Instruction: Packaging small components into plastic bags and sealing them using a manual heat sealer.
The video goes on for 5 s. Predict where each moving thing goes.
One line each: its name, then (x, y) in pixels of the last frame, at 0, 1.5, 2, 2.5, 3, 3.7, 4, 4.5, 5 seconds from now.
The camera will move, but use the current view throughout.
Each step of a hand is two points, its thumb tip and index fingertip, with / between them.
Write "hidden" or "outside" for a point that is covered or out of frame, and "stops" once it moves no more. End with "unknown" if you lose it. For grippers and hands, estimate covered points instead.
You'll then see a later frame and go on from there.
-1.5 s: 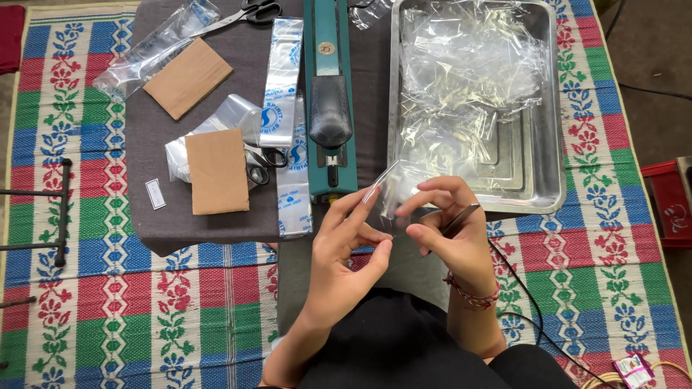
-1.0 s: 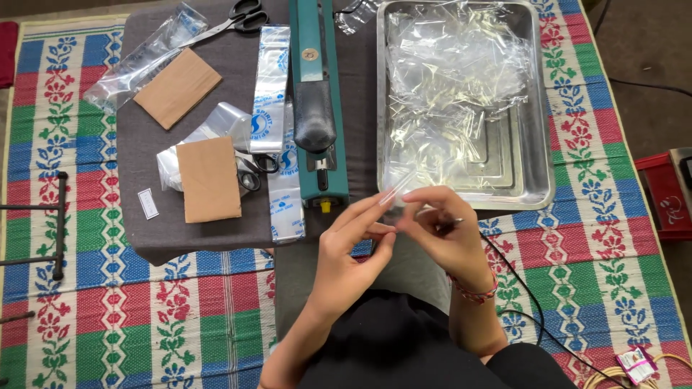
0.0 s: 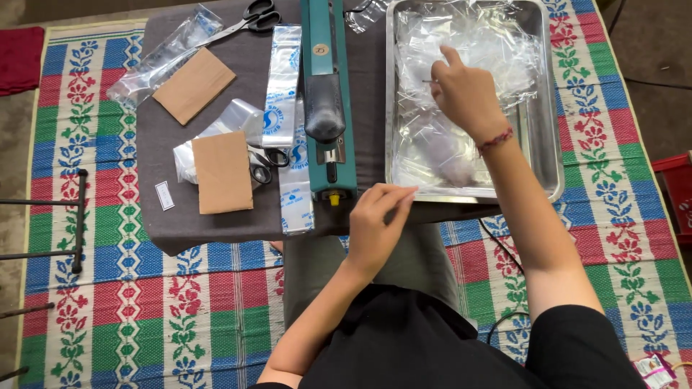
metal tweezers: (431, 81) (407, 123) (388, 130) (389, 131) (379, 101) (371, 98) (371, 102) (378, 82) (384, 76)
small clear plastic bag: (441, 56) (292, 109) (276, 102) (291, 109) (297, 100) (302, 97) (331, 108) (338, 97) (331, 89)
left hand: (411, 198)/(418, 187) (280, 97)/(279, 90) (257, 86)/(251, 76) (283, 102)/(277, 91) (293, 88)/(286, 88) (312, 94)/(300, 83) (308, 95)/(298, 90) (303, 94)/(293, 96) (288, 77)/(280, 90)
right hand: (439, 79)/(447, 86) (412, 100)/(394, 120) (397, 117)/(386, 122) (389, 124)/(384, 130) (376, 107)/(373, 101) (370, 105)/(364, 97) (364, 110)/(357, 102) (380, 85)/(376, 75) (385, 77)/(380, 68)

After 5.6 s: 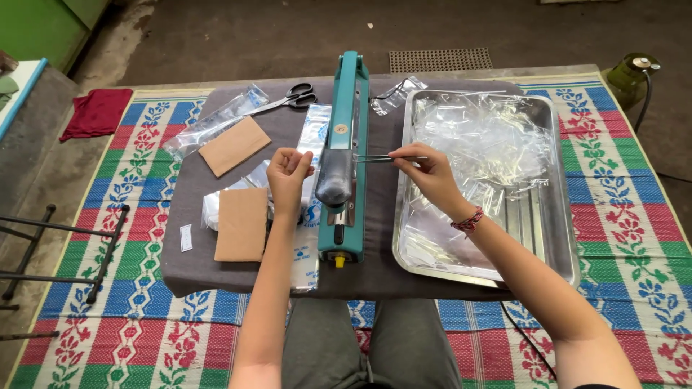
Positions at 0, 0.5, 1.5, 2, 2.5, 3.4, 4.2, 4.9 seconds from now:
small clear plastic bag: (323, 164) (321, 164) (317, 160) (320, 161) (320, 160) (316, 159) stops
left hand: (311, 152)/(302, 160) (305, 149)/(304, 146) (303, 148)/(304, 146) (316, 156)/(311, 147) (315, 154)/(309, 142) (303, 153)/(298, 142) stops

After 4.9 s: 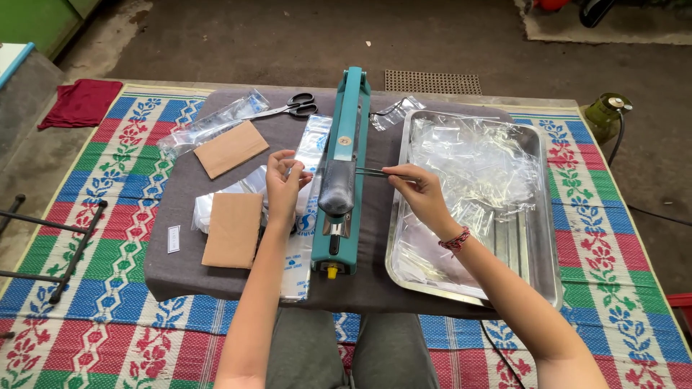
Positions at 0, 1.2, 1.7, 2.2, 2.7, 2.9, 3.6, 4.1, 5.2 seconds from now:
teal heat sealer with lever arm: (343, 158) (343, 158) (343, 158) (343, 158) (342, 172) (342, 173) (342, 175) (342, 176) (344, 170)
left hand: (300, 163)/(293, 152) (298, 163)/(285, 152) (282, 166)/(257, 153) (318, 213)/(337, 180) (345, 235)/(359, 225) (343, 235)/(358, 229) (339, 238)/(358, 237) (335, 239)/(358, 238) (284, 242)/(347, 232)

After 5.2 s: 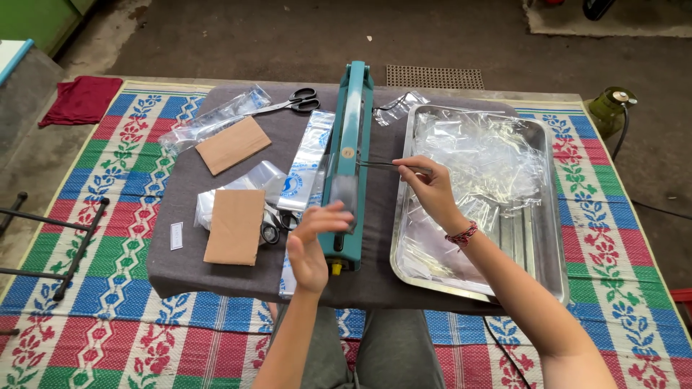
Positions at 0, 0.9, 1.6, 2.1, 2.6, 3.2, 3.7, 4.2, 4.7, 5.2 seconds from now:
metal tweezers: (393, 165) (388, 164) (388, 159) (387, 162) (386, 166) (387, 175) (384, 177) (389, 165) (397, 157) (428, 167)
teal heat sealer with lever arm: (347, 165) (346, 151) stops
small clear plastic bag: (324, 168) (320, 168) (320, 165) (320, 165) (319, 165) (318, 166) (316, 166) (289, 151) (285, 152) (372, 197)
left hand: (287, 238)/(350, 228) (312, 181)/(318, 181) (308, 176)/(314, 161) (308, 176)/(314, 160) (307, 176)/(314, 161) (307, 177)/(314, 161) (304, 177)/(311, 160) (293, 170)/(275, 150) (294, 189)/(274, 158) (365, 244)/(367, 212)
right hand: (399, 167)/(393, 160) (396, 172)/(390, 160) (397, 170)/(393, 154) (395, 172)/(392, 156) (392, 173)/(388, 158) (386, 181)/(381, 167) (386, 181)/(378, 171) (396, 171)/(390, 159) (404, 159)/(406, 155) (436, 143)/(426, 156)

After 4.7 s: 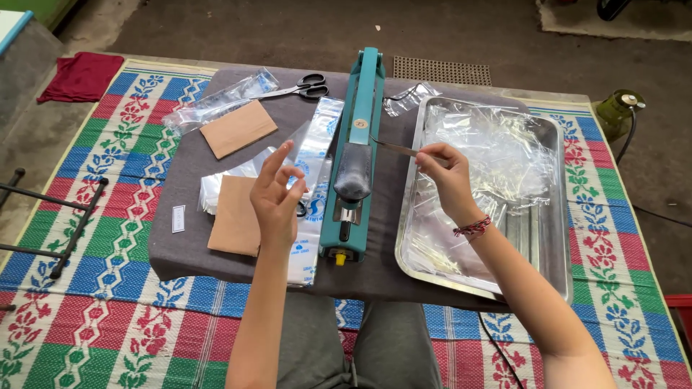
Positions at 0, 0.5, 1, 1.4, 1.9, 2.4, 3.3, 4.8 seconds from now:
metal tweezers: (409, 151) (440, 162) (461, 137) (455, 156) (446, 182) (436, 211) (442, 197) (449, 159)
small clear plastic bag: (298, 140) (391, 191) (444, 221) (443, 241) stops
small clear plastic bag: hidden hidden hidden (471, 135) (466, 142) (412, 239) (421, 234) (341, 151)
left hand: (303, 179)/(284, 146) (376, 239)/(381, 207) (433, 231)/(441, 207) (434, 265)/(429, 262) (439, 250)/(441, 238) (402, 232)/(397, 231) (411, 243)/(409, 257) (339, 150)/(333, 141)
right hand: (416, 154)/(418, 150) (450, 138)/(439, 151) (433, 149)/(434, 140) (461, 143)/(470, 131) (452, 138)/(456, 135) (418, 248)/(411, 237) (427, 222)/(432, 219) (464, 142)/(436, 155)

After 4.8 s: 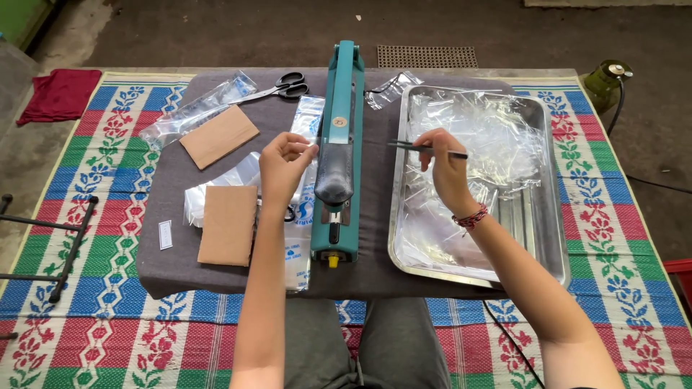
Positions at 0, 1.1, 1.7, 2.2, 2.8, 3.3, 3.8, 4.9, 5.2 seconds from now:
metal tweezers: (428, 149) (390, 170) (393, 159) (388, 159) (387, 162) (385, 162) stops
left hand: (317, 150)/(310, 141) (319, 159)/(318, 156) (308, 149)/(306, 142) (295, 143)/(297, 137) (291, 142)/(290, 134) (295, 145)/(291, 134) (292, 149)/(292, 134) (286, 149)/(288, 134) (285, 150)/(287, 134)
right hand: (441, 131)/(415, 146) (385, 171)/(382, 167) (392, 161)/(388, 154) (387, 163)/(383, 155) (385, 165)/(381, 157) (384, 164)/(380, 158) (379, 167)/(374, 158) (378, 163)/(371, 154) (379, 161)/(373, 153)

